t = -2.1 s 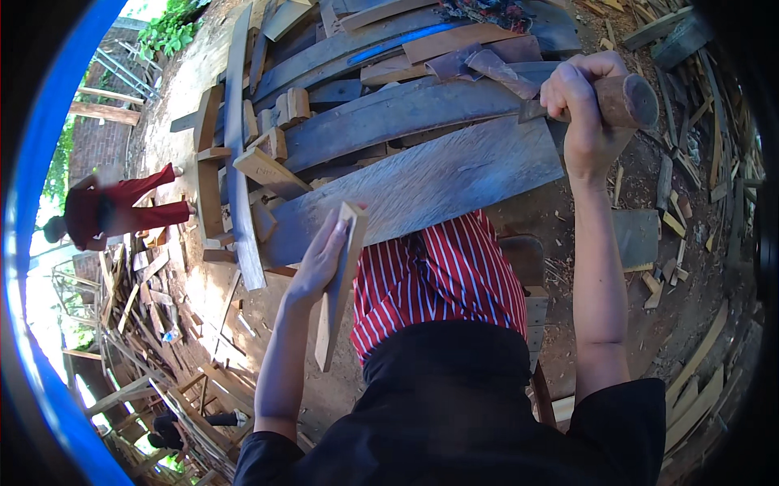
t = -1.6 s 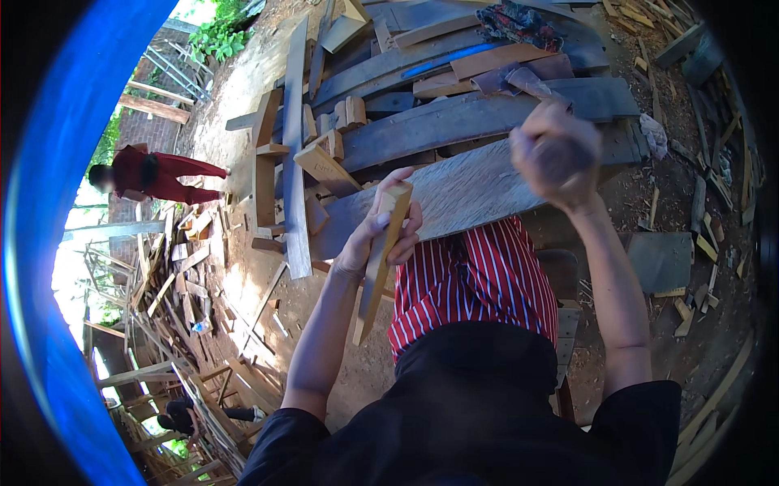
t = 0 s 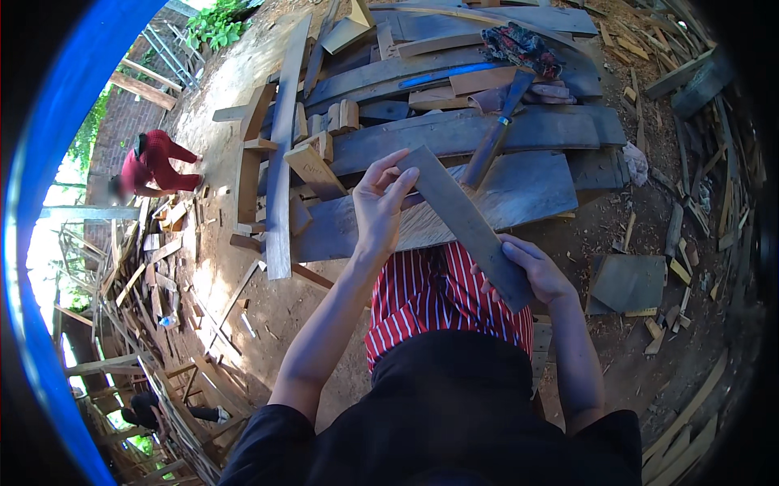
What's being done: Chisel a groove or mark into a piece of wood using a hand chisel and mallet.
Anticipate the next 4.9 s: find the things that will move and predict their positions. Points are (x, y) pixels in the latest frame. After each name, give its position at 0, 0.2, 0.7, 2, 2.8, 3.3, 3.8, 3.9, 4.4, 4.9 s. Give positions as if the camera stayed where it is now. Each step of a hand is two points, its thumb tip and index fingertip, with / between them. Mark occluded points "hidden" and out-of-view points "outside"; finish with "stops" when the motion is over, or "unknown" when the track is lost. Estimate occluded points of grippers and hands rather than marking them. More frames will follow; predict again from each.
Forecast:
wood-handled chisel: (500, 128) (500, 128) (500, 128) (500, 128) (500, 128) (533, 104) (421, 109) (405, 125) (472, 121) (483, 145)
narrow flat wooden slat: (466, 225) (466, 224) (451, 226) (413, 210) (406, 197) (360, 202) (370, 227) (375, 226) (370, 232) (389, 208)
left hand: (413, 172)/(407, 151) (410, 171)/(392, 152) (396, 163)/(395, 149) (394, 213)/(437, 211) (406, 255)/(414, 232) (326, 249)/(324, 225) (337, 254)/(327, 231) (343, 252)/(332, 230) (306, 275)/(320, 248) (361, 231)/(361, 207)
right hand: (505, 243)/(483, 244) (504, 244)/(480, 244) (494, 263)/(478, 255) (433, 272)/(425, 295) (507, 167)/(480, 146) (494, 102)/(495, 93) (357, 130)/(375, 107) (345, 151)/(354, 114) (419, 102)/(434, 110) (445, 120)/(458, 140)

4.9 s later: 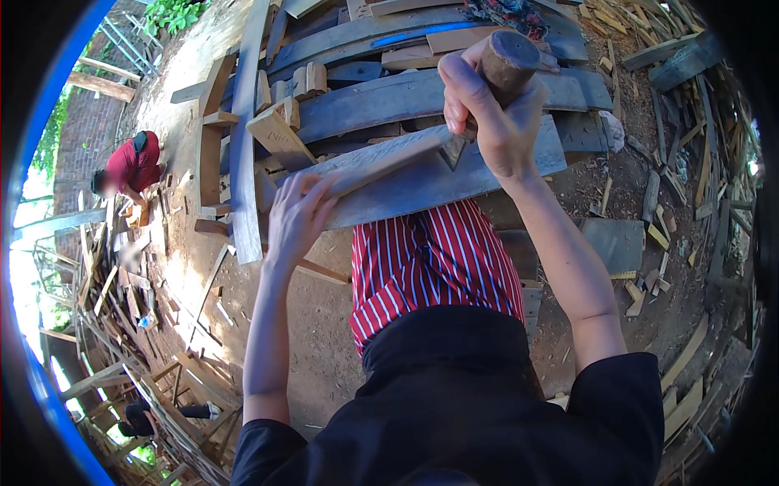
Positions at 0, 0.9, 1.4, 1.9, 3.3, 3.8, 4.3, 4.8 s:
wood-handled chisel: (483, 97) (471, 60) (493, 58) (512, 78) (502, 86) (509, 90) (497, 97) (497, 97)
left hand: (335, 202)/(334, 176) (387, 187)/(377, 172) stops
right hand: (443, 68)/(455, 92) (430, 43)/(439, 30) (458, 31)/(464, 40) (495, 23)/(501, 33) (478, 37)/(490, 50) (492, 30)/(499, 46) (490, 40)/(499, 54) (496, 24)/(505, 40)

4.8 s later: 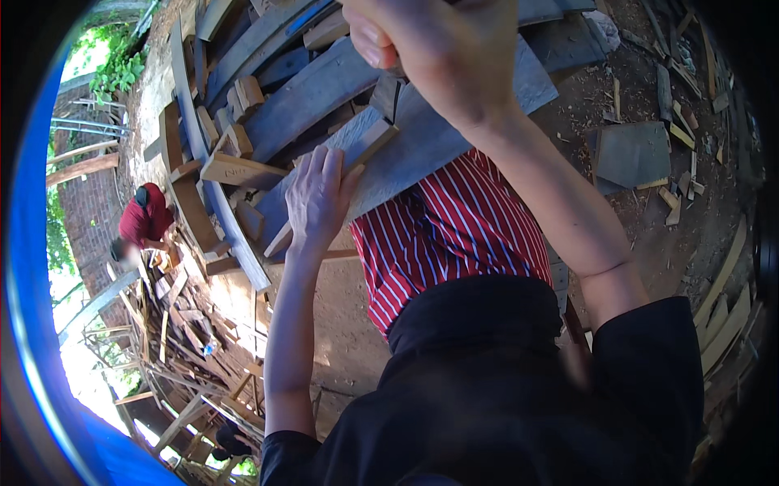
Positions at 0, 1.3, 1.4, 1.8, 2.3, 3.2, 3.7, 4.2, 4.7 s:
wood-handled chisel: (396, 61) (401, 51) (402, 41) (442, 71) (446, 79) (329, 48) (354, 44) (363, 43) (338, 56)
left hand: (358, 170)/(339, 163) (358, 169)/(339, 161) (357, 169)/(339, 161) (356, 147)/(331, 131) (347, 163)/(339, 134) (355, 163)/(339, 148) stops
right hand: outside outside/(371, 2) (337, 15)/(361, 30) (391, 18)/(411, 37) (396, 21)/(415, 40) (251, 79)/(265, 53) (278, 36)/(306, 38) (299, 43)/(330, 41) (283, 73)/(293, 54)

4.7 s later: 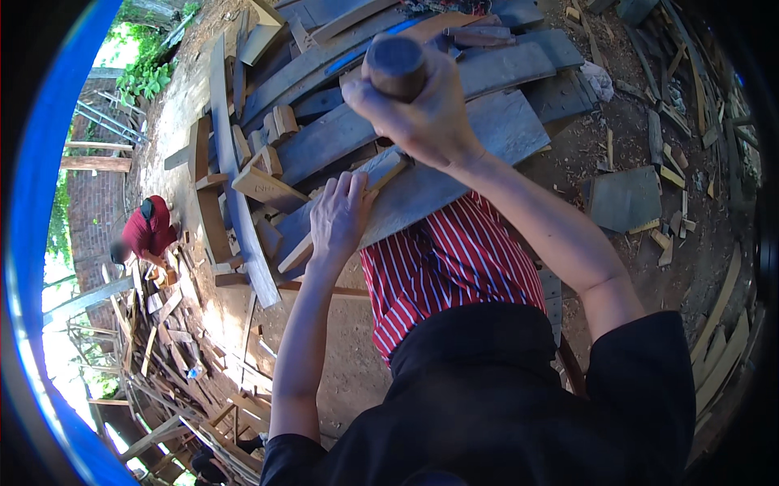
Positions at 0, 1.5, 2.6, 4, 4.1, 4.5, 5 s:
wood-handled chisel: (399, 91) (410, 92) (462, 102) stops
narrow flat wooden slat: (343, 204) (343, 203) (366, 191) (352, 212) (360, 213) (384, 195) (378, 199)
left hand: (371, 197)/(361, 183) (374, 193)/(362, 180) (354, 217)/(329, 199) (315, 179)/(337, 159) (315, 179)/(343, 157) (388, 183)/(404, 176) (366, 183)/(400, 180)
right hand: (350, 97)/(357, 84) (360, 85)/(371, 80) (448, 176)/(422, 154) (425, 262)/(425, 211) (432, 248)/(430, 215) (437, 230)/(425, 216) (417, 272)/(415, 216)

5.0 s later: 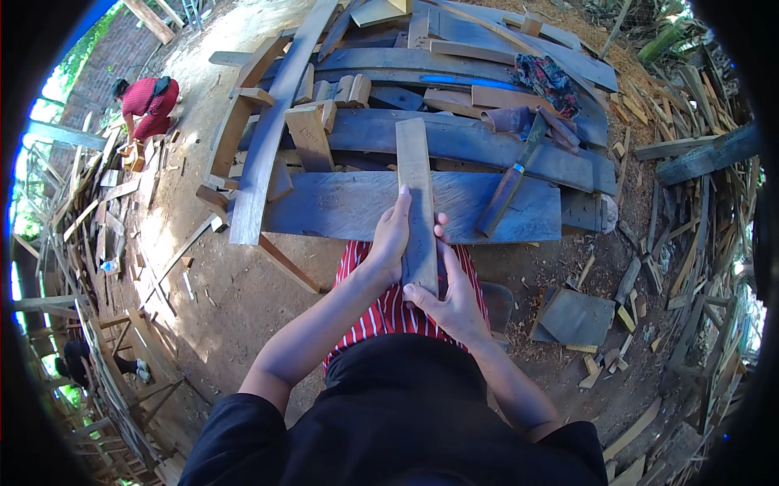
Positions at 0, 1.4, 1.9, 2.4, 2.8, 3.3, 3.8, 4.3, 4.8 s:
narrow flat wooden slat: (417, 207) (259, 144) (273, 133) stops
angled wooden assembly with tapered panel: (385, 9) (385, 9) (385, 9) (399, 1) (381, 10) (389, 86) (403, 172) (398, 194) (411, 182)
left hand: (403, 187)/(429, 202) (249, 163)/(244, 152) (237, 155)/(235, 140) outside outside outside (441, 94)/(439, 95) (428, 178)/(434, 165) (414, 128)/(403, 122)
right hand: (407, 286)/(427, 238) (518, 197)/(521, 177) (517, 194)/(522, 174) (517, 203)/(524, 183) (508, 206)/(516, 183) (516, 198)/(524, 175) (504, 192)/(517, 173) (503, 193)/(519, 171) (510, 194)/(522, 172)

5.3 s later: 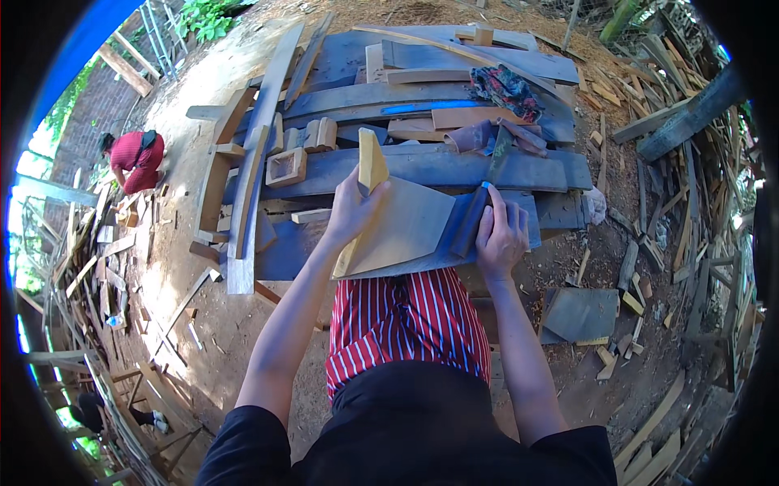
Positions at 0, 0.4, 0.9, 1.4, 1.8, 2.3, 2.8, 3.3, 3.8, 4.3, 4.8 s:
angled wooden assembly with tapered panel: (383, 219) (351, 119) (324, 107) (324, 107) (324, 107) (324, 107) (324, 107) (324, 107) (324, 107) (324, 107) hidden
short wooden board with writing: (312, 216) (312, 216) (312, 216) (329, 185) (288, 139) (287, 140) (287, 140) (287, 140) (287, 140) (287, 140) hidden
left hand: (387, 184)/(380, 162) (334, 81)/(328, 78) (337, 154)/(336, 143) (313, 167)/(311, 151) (284, 140)/(271, 114) (372, 254)/(389, 222) (370, 274)/(388, 243) (361, 273)/(379, 244) (361, 260)/(376, 233) (349, 209)/(357, 185) (653, 284)/(670, 285)
right hand: (491, 208)/(494, 187) (494, 207)/(496, 186) (493, 208)/(497, 187) (489, 205)/(491, 184) (491, 208)/(495, 185) (490, 224)/(493, 199) (491, 235)/(497, 214) (478, 244)/(486, 213) (474, 232)/(478, 203) (550, 321)/(551, 307) (503, 448)/(496, 445)

